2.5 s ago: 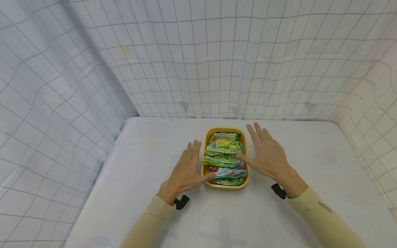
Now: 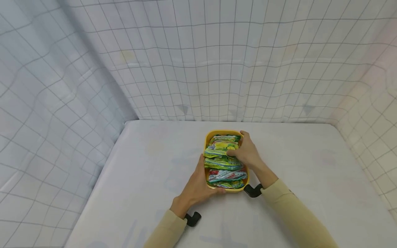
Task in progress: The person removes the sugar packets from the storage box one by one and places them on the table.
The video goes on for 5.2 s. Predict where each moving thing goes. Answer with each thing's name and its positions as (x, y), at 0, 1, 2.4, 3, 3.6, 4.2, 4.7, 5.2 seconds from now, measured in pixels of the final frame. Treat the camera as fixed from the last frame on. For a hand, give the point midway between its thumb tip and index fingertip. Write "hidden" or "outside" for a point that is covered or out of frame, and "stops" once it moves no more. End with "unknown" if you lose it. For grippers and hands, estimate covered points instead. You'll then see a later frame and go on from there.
green Fox's candy packet: (223, 147) (223, 146) (229, 144) (242, 144) (262, 143) (268, 147) (267, 151) (267, 153)
right hand: (228, 140) (222, 140) (227, 141) (241, 140) (261, 139) (267, 145) (266, 149) (270, 149)

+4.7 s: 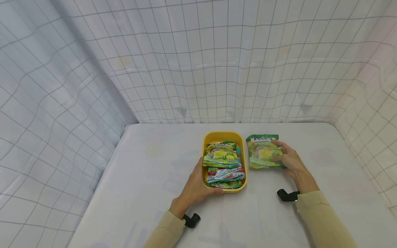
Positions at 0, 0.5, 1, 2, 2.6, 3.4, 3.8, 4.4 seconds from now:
right hand: (264, 149) (267, 149) (270, 144) (262, 138) (248, 134) (234, 132) (228, 134) (222, 139)

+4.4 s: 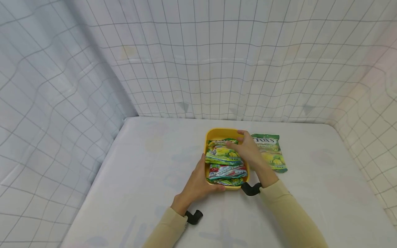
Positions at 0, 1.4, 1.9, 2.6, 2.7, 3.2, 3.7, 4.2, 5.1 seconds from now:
green Fox's candy packet: (223, 152) (223, 152) (222, 151) (223, 154) (223, 154) (230, 149) (245, 144) (259, 143) (295, 145)
right hand: (225, 136) (225, 139) (220, 142) (220, 148) (221, 148) (230, 145) (246, 142) (260, 141) (294, 142)

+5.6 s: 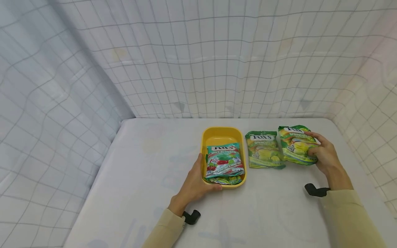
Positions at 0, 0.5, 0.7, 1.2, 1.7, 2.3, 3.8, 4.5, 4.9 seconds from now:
right hand: (297, 142) (295, 145) (296, 146) (297, 141) (293, 135) (282, 129) (239, 130) (229, 136) (223, 142)

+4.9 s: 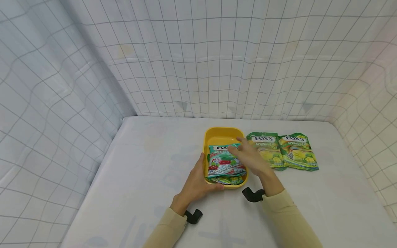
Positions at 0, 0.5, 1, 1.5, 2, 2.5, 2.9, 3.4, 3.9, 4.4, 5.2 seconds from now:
teal Fox's mint candy packet: (226, 161) (224, 160) (222, 158) (221, 157) (221, 157) (220, 158) (222, 156) (225, 155) (238, 154) (255, 157) (268, 169)
right hand: (226, 142) (223, 146) (225, 147) (225, 145) (226, 146) (217, 147) (218, 148) (222, 146) (234, 146) (251, 149) (265, 161)

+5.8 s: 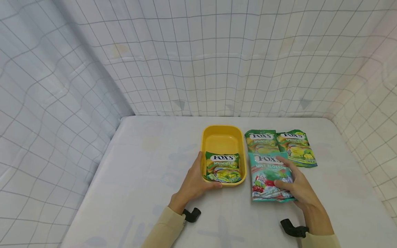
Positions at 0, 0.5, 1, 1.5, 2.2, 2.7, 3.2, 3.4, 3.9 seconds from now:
teal Fox's mint candy packet: (272, 177) (272, 182) (271, 184) stops
right hand: (268, 168) (268, 173) (267, 175) (267, 175) (271, 173) (277, 164) (257, 153) (247, 150) (225, 156)

